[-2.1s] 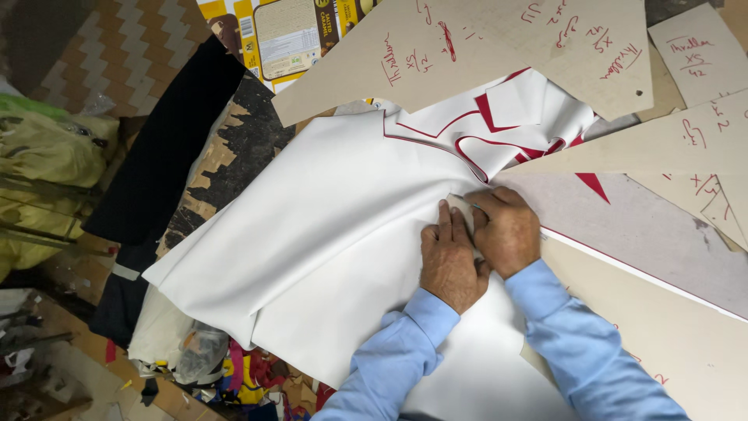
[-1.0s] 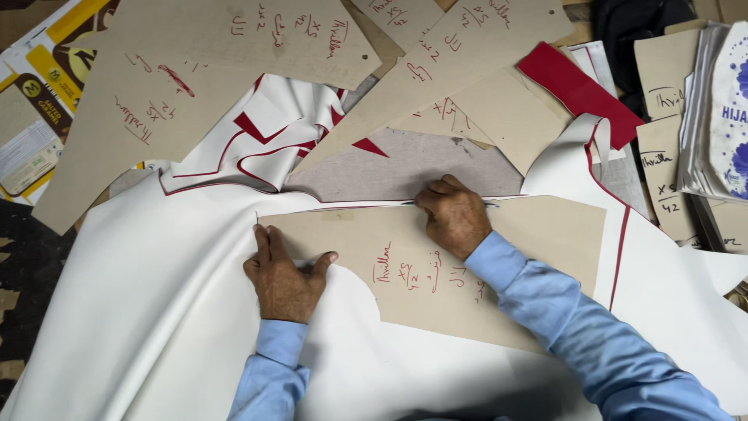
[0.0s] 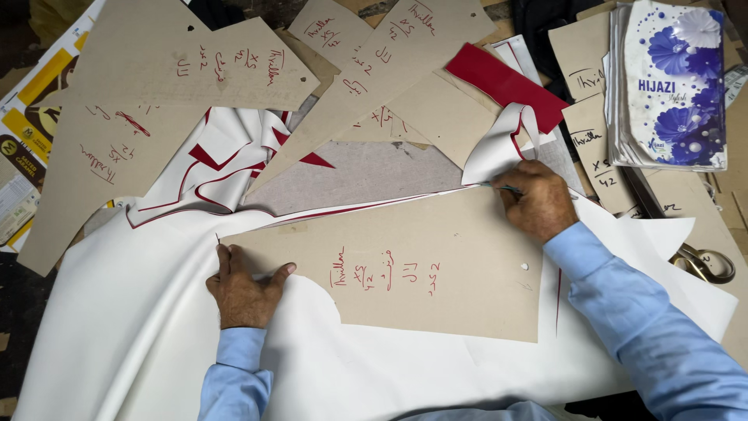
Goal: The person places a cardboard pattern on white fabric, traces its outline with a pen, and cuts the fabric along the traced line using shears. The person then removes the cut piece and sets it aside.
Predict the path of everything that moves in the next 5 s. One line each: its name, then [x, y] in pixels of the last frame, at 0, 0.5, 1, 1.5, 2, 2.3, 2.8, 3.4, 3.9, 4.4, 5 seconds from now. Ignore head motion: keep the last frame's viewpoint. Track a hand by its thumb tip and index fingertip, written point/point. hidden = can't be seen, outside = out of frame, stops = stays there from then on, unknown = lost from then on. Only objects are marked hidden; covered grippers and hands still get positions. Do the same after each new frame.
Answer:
beige cardboard pattern: [403, 267] [404, 268] [401, 270] [401, 264] [408, 266] [412, 259] [408, 260] [397, 246] [400, 245] [404, 252] [396, 240]
teal cutting knife: [505, 188] [495, 183] [520, 189] [598, 200] [539, 310] [546, 294] [450, 263] [253, 258] [258, 259] [259, 265] [336, 273]
left hand: [295, 272]/[233, 251] [296, 271]/[234, 250] [293, 272]/[233, 252] [294, 269]/[236, 247] [296, 269]/[233, 247] [273, 261]/[238, 242] [250, 250]/[265, 227] [239, 249]/[259, 227] [243, 250]/[262, 226] [246, 251]/[263, 229] [251, 252]/[266, 229]
right hand: [506, 192]/[500, 183] [509, 187]/[501, 185] [534, 199]/[524, 190] [609, 208]/[601, 201] [518, 304]/[531, 272] [528, 296]/[543, 276] [450, 285]/[453, 264] [258, 265]/[227, 263] [260, 266]/[231, 263] [264, 266]/[240, 263] [334, 275]/[315, 262]

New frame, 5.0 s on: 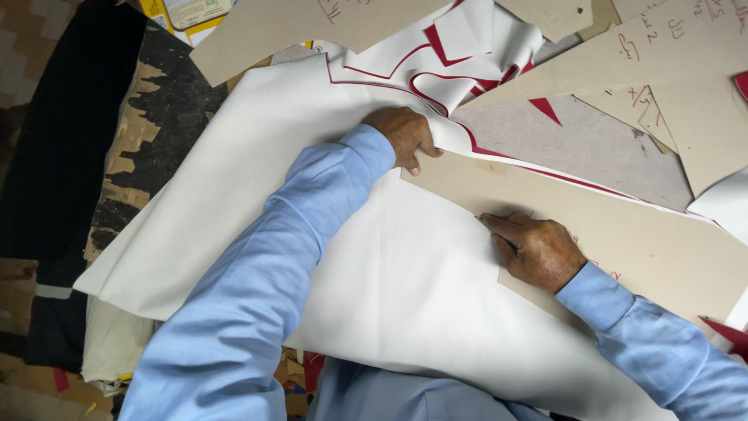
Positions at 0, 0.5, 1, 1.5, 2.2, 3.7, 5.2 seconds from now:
beige cardboard pattern: [590, 240] [599, 256] [600, 259] [599, 258] [592, 259] [601, 263] [578, 254]
teal cutting knife: [503, 240] [524, 284] [504, 313] [523, 312] [658, 387] [573, 339] outside
left hand: [412, 173]/[436, 156] [420, 173]/[444, 153] [422, 174]/[446, 155] [428, 172]/[450, 151] [520, 267]/[521, 239] [518, 271]/[520, 242] [500, 267]/[507, 238]
right hand: [497, 241]/[485, 218] [518, 286]/[518, 258] [499, 316]/[512, 290] [522, 323]/[533, 294] [644, 379]/[664, 358] [561, 342]/[549, 317] outside/[723, 417]

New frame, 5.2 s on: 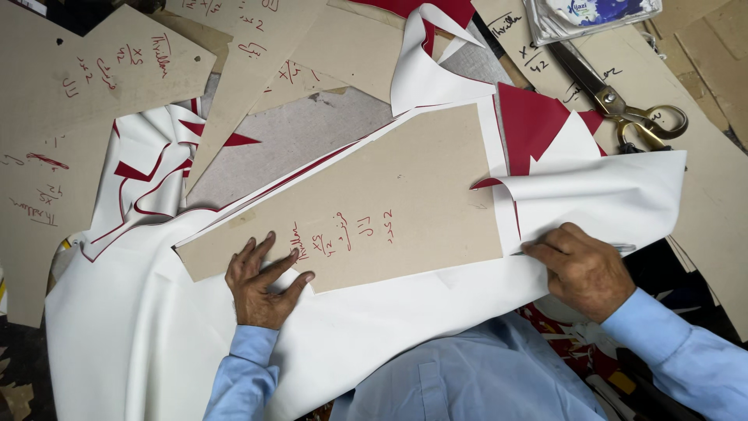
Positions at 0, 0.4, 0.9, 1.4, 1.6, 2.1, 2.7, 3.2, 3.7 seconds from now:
teal cutting knife: [561, 248] [576, 242] [530, 251] [523, 258] [532, 263] [490, 178] [496, 186] stops
small white and red fabric scrap: [423, 70] [423, 70] [423, 70] [423, 70] [423, 70] [423, 70] [437, 62] [359, 15] [359, 15]
left hand: [313, 281]/[296, 258] [314, 276]/[297, 254] [314, 275]/[297, 253] [313, 273]/[297, 250] [313, 271]/[296, 249] [313, 272]/[298, 248] [422, 91]/[411, 47] [391, 132]/[377, 99] [381, 182]/[362, 148]
right hand: [556, 264]/[530, 247] [572, 256]/[550, 239] [521, 254]/[528, 231] [520, 258]/[524, 237] [530, 271]/[529, 251] [474, 183]/[472, 149] [488, 179]/[480, 151] [488, 181]/[475, 150] [482, 176]/[473, 149]

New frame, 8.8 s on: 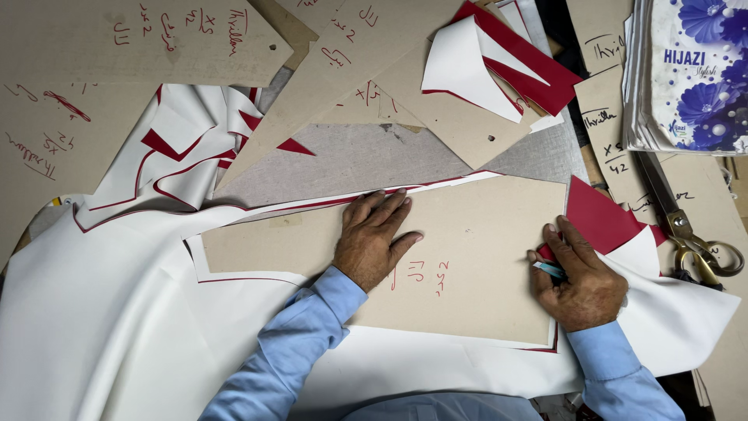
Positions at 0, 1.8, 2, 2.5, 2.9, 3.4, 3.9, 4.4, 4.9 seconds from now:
beige cardboard pattern: [411, 260] [385, 287] [382, 284] [400, 267] [401, 258] [392, 245] [401, 276] [403, 312] [595, 185]
teal cutting knife: [549, 270] hidden [547, 275] [543, 269] [513, 223] [537, 145] [587, 225] [562, 224] [568, 217]
left hand: [420, 239]/[407, 202] [422, 275]/[393, 224] [417, 271]/[383, 213] [416, 271]/[375, 205] [414, 266]/[375, 204] [412, 261]/[373, 199] [409, 254]/[363, 193] [394, 254]/[346, 198] [233, 270]/[188, 243]
right hand: [541, 262]/[551, 233] [493, 246]/[505, 227] [520, 252]/[534, 234] [527, 254]/[542, 229] [517, 238]/[512, 217] [512, 159]/[514, 142] [544, 209]/[569, 184] [541, 230]/[553, 198] [548, 242]/[567, 211]

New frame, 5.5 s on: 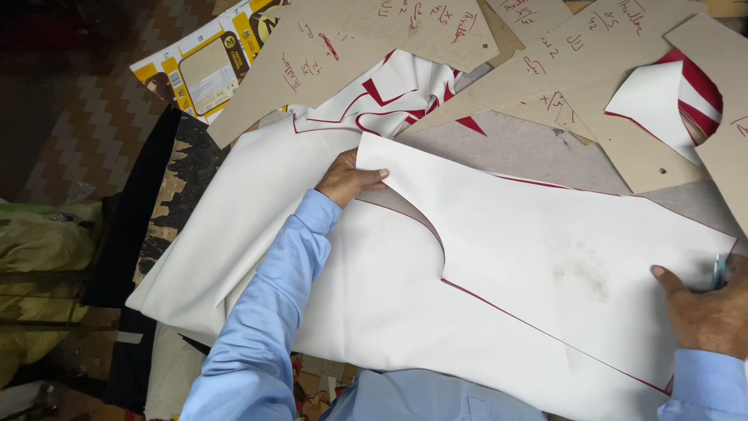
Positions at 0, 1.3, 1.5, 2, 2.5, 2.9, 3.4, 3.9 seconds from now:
teal cutting knife: [718, 271] [655, 250] [646, 251] [650, 253] [526, 161] [423, 157] [425, 178] [538, 188]
large white fabric sheet: [275, 251] [275, 251] [275, 251] [275, 251] [255, 243] [264, 238] [263, 240] [319, 238]
white fabric panel with curved armhole: [543, 251] [527, 247] [534, 242] [332, 33] stops
thin red and white fabric strip: [532, 181] [532, 181] [532, 181] [532, 181] [454, 162] [497, 173] [495, 172] [519, 172]
left hand: [386, 172]/[388, 160] [472, 236]/[451, 213] [492, 201]/[486, 185] [342, 124]/[329, 100] [370, 141]/[361, 142] [371, 131]/[358, 135] [356, 122]/[350, 129] [302, 176]/[289, 139]
right hand: [656, 272]/[723, 273] [648, 255]/[667, 253] [640, 253]/[660, 252] [624, 233]/[638, 230] [515, 165]/[528, 158] [419, 166]/[425, 140] [426, 188]/[416, 174] [541, 206]/[548, 192]

